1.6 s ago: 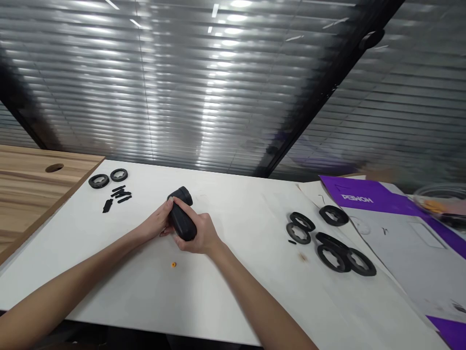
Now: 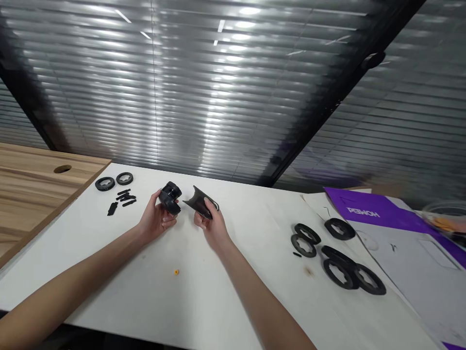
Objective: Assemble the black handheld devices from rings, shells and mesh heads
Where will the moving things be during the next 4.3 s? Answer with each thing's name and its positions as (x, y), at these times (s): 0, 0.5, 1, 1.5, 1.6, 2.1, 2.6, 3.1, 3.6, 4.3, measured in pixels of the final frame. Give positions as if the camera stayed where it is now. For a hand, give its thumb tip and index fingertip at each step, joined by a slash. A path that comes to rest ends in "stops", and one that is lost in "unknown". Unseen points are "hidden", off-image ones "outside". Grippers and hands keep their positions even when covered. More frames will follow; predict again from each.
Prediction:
smoky translucent curved shell: (201, 203) (203, 198) (203, 196) (199, 194) (201, 194) (204, 202) stops
right hand: (202, 196)/(201, 205) (204, 205)/(203, 203) (207, 201)/(211, 210) (196, 202)/(197, 202) (195, 202)/(195, 201) (197, 200)/(197, 206) (198, 200)/(201, 204) (195, 207)/(202, 207) (196, 210)/(201, 207) (194, 212)/(199, 210)

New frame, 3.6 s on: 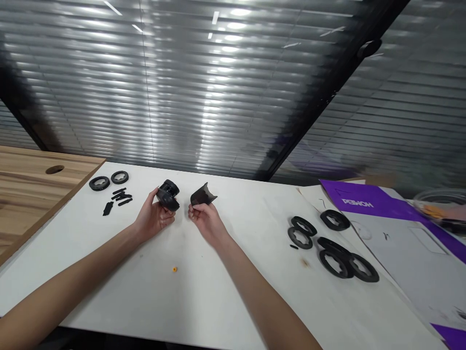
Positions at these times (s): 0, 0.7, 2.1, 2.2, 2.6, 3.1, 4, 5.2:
black handheld device body with mesh head: (168, 195) (168, 196) (168, 196) (168, 196) (166, 197) (168, 200) (177, 199) (176, 201)
smoky translucent curved shell: (202, 196) (200, 197) (192, 202) (192, 202) (188, 203) (187, 210) (190, 208) (187, 214)
left hand: (160, 189)/(175, 199) (160, 189)/(175, 199) (159, 189)/(176, 200) (160, 189)/(176, 199) (159, 189)/(175, 199) (162, 188)/(176, 201) (174, 199)/(178, 196) (183, 204)/(176, 195)
right hand: (193, 207)/(198, 204) (191, 209)/(196, 206) (192, 213)/(188, 208) (192, 212)/(187, 206) (197, 193)/(181, 205) (194, 196)/(177, 204) (187, 203)/(181, 199) (185, 214)/(182, 191)

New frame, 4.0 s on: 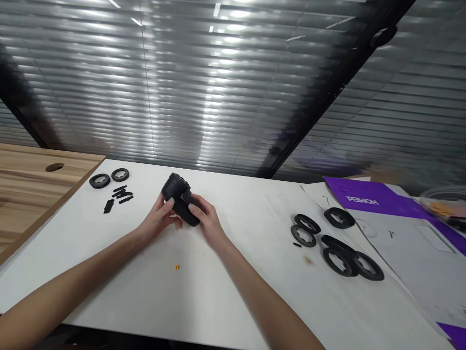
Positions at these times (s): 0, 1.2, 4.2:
left hand: (175, 197)/(179, 194) (185, 202)/(177, 193) unknown
right hand: (189, 201)/(182, 196) (186, 212)/(184, 189) unknown

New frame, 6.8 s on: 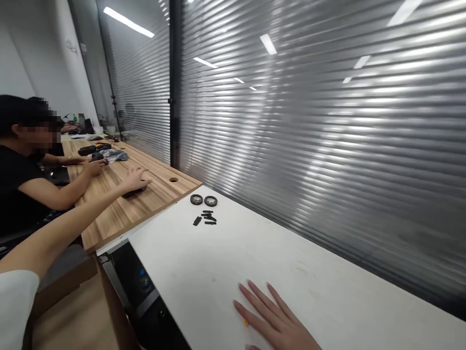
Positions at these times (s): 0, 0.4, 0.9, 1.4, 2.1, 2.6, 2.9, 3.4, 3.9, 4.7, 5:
black handheld device body with mesh head: (135, 191) (165, 207) (242, 250) (281, 288) (283, 308) (279, 316) (283, 318) (276, 317) (280, 316) (271, 293) (270, 294)
smoky translucent curved shell: (148, 207) (176, 224) (239, 262) (276, 299) (279, 321) (277, 329) (280, 328) (271, 327) (275, 326) (266, 301) (265, 303)
small orange piece: (246, 322) hidden hidden hidden hidden (296, 325) (308, 316) (305, 316) (318, 318) (292, 307) (292, 307)
right hand: (249, 348)/(233, 303) (248, 343)/(232, 324) (269, 310)/(256, 305) (286, 306)/(277, 305) (320, 308)/(330, 341) (301, 326)/(312, 335) (312, 321)/(301, 313) (306, 322)/(304, 315) (316, 313)/(308, 309) (296, 308)/(284, 302) (297, 308)/(284, 304)

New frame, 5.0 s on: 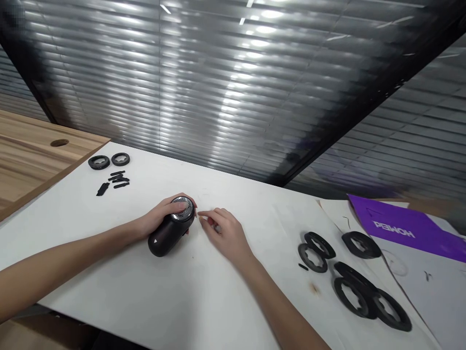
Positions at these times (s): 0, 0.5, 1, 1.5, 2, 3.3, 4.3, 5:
black handheld device body with mesh head: (172, 226) (173, 228) (186, 221) (172, 217) hidden (173, 225) (176, 226) (177, 224)
smoky translucent curved shell: (164, 238) (165, 240) (185, 233) (167, 229) hidden (169, 238) stops
black notched ring: (320, 245) (320, 245) (320, 245) (320, 245) (320, 245) (326, 249) (259, 195) (237, 201)
left hand: (191, 202)/(193, 209) (186, 196)/(196, 210) (187, 189)/(194, 195) (175, 180)/(189, 192) unknown
right hand: (203, 217)/(196, 218) (203, 217)/(197, 218) (211, 209)/(203, 211) (205, 214)/(203, 226) (199, 218)/(199, 229) (265, 212)/(261, 200) (266, 202)/(259, 191) (237, 202)/(237, 196)

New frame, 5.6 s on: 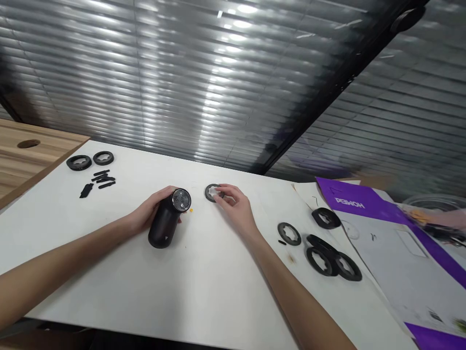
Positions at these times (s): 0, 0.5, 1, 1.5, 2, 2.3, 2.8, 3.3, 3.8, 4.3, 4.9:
black handheld device body with mesh head: (168, 217) (171, 218) (180, 217) (181, 215) (184, 226) (185, 226) (176, 203) (173, 206) (174, 206) (175, 209) (175, 210)
smoky translucent curved shell: (164, 229) (169, 231) (185, 230) (189, 230) (195, 239) (196, 240) (204, 211) (212, 202) (208, 198) (208, 203) (208, 203)
left hand: (177, 187)/(185, 195) (173, 200)/(188, 192) (178, 196)/(185, 188) (173, 191)/(169, 194) (176, 200)/(189, 193) (175, 201)/(189, 193) (168, 176)/(174, 181) (165, 176)/(175, 181) (166, 177)/(175, 183) (168, 178)/(177, 183) (170, 179)/(178, 184)
right hand: (214, 194)/(216, 190) (206, 201)/(205, 198) (196, 209)/(191, 207) (171, 251)/(174, 209) (184, 246)/(175, 213) (184, 245)/(175, 217) (197, 218)/(189, 196) (221, 192)/(210, 201) (216, 194)/(202, 193) (212, 203)/(200, 195) (214, 197)/(195, 192)

